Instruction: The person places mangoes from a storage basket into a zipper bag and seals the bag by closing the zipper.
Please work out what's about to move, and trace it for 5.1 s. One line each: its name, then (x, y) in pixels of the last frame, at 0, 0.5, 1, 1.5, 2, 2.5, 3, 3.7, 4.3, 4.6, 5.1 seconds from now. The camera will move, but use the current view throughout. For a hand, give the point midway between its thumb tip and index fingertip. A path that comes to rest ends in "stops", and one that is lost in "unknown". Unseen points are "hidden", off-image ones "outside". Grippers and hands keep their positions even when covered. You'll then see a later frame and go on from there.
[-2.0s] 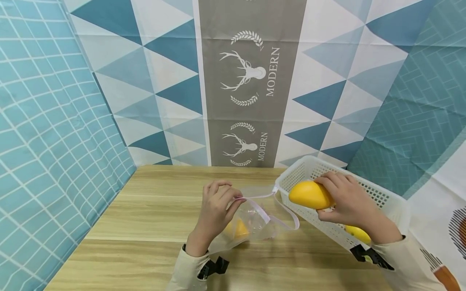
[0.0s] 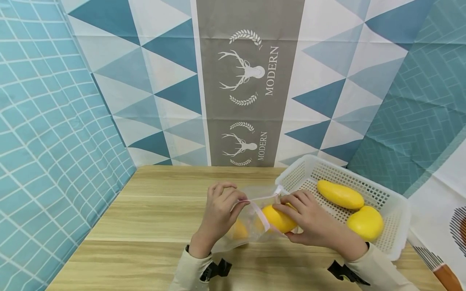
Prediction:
orange-yellow mango: (277, 218) (268, 226) (265, 227) (247, 226) (243, 223) (242, 224) stops
small orange-yellow mango: (236, 230) (236, 230) (236, 230) (225, 233) stops
left hand: (243, 203) (244, 204) (244, 204) (240, 201) (235, 197) stops
right hand: (277, 223) (268, 232) (268, 231) (272, 229) (271, 217) (267, 217) (275, 214) (301, 196) (322, 186) (329, 185) (334, 186)

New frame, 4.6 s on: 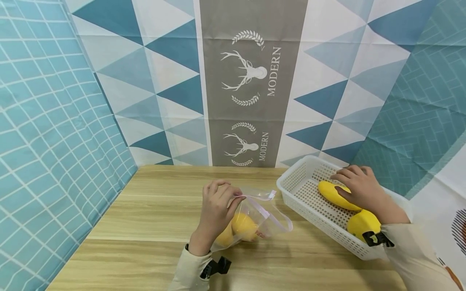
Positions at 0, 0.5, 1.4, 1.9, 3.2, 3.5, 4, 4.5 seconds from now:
right hand: (331, 185) (335, 187) (337, 190) (341, 192) (340, 198) (341, 198) (340, 197) (343, 194)

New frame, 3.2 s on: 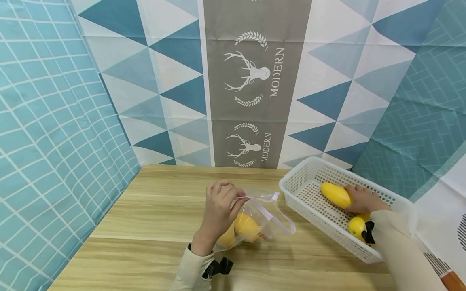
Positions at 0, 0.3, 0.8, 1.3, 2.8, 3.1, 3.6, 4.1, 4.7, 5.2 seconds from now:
long yellow mango: (344, 198) (345, 198) (346, 197) (347, 194) (348, 186) (347, 185) (341, 183) (332, 182) (323, 189) (319, 198)
right hand: (343, 200) (344, 200) (343, 198) (346, 195) (352, 189) (350, 189) (346, 188) (338, 188) (329, 195) (326, 205)

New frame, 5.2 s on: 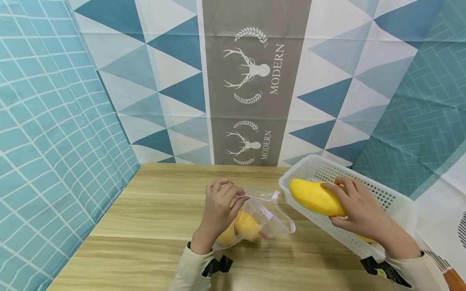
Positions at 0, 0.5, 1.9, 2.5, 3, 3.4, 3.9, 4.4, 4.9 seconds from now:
clear zipper bag with pink seal: (253, 219) (253, 219) (250, 220) (246, 219) (244, 219) (244, 217) (242, 217) (239, 217) (238, 216)
orange-yellow mango: (248, 226) (248, 226) (248, 226) (245, 226) (243, 227) (242, 226) (240, 227) stops
long yellow mango: (320, 197) (318, 209) (302, 213) (286, 212) (273, 211) (266, 211) (259, 210) (252, 209) (246, 207)
small orange-yellow mango: (227, 234) (227, 234) (227, 234) (224, 235) (223, 236) (222, 236) (221, 237) stops
left hand: (242, 199) (242, 198) (245, 203) (247, 204) (246, 202) (245, 202) (242, 198) (238, 196) (232, 192)
right hand: (326, 203) (324, 215) (307, 218) (291, 216) (279, 218) (273, 219) (265, 218) (257, 220) (255, 213)

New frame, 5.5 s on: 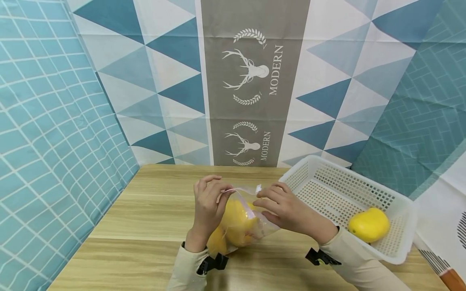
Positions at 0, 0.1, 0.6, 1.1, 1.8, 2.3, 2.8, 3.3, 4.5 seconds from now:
right hand: (255, 210) (256, 210) (261, 211) (271, 210) (289, 202) (305, 193) (319, 187) (332, 187) (349, 208)

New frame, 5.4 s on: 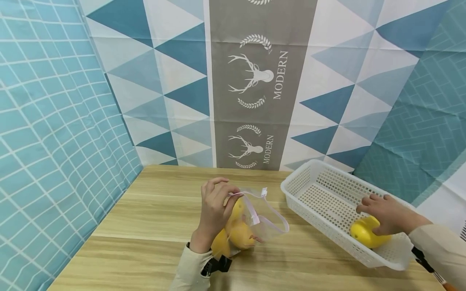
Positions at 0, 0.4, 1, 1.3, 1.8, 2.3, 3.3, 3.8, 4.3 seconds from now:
plump yellow mango: (371, 231) (371, 232) (369, 233) (369, 234) (368, 234) (366, 228) (369, 203) (368, 191) (357, 188)
right hand: (365, 227) (369, 234) (367, 238) (366, 238) (364, 238) (363, 235) (367, 207) (366, 196) (350, 193)

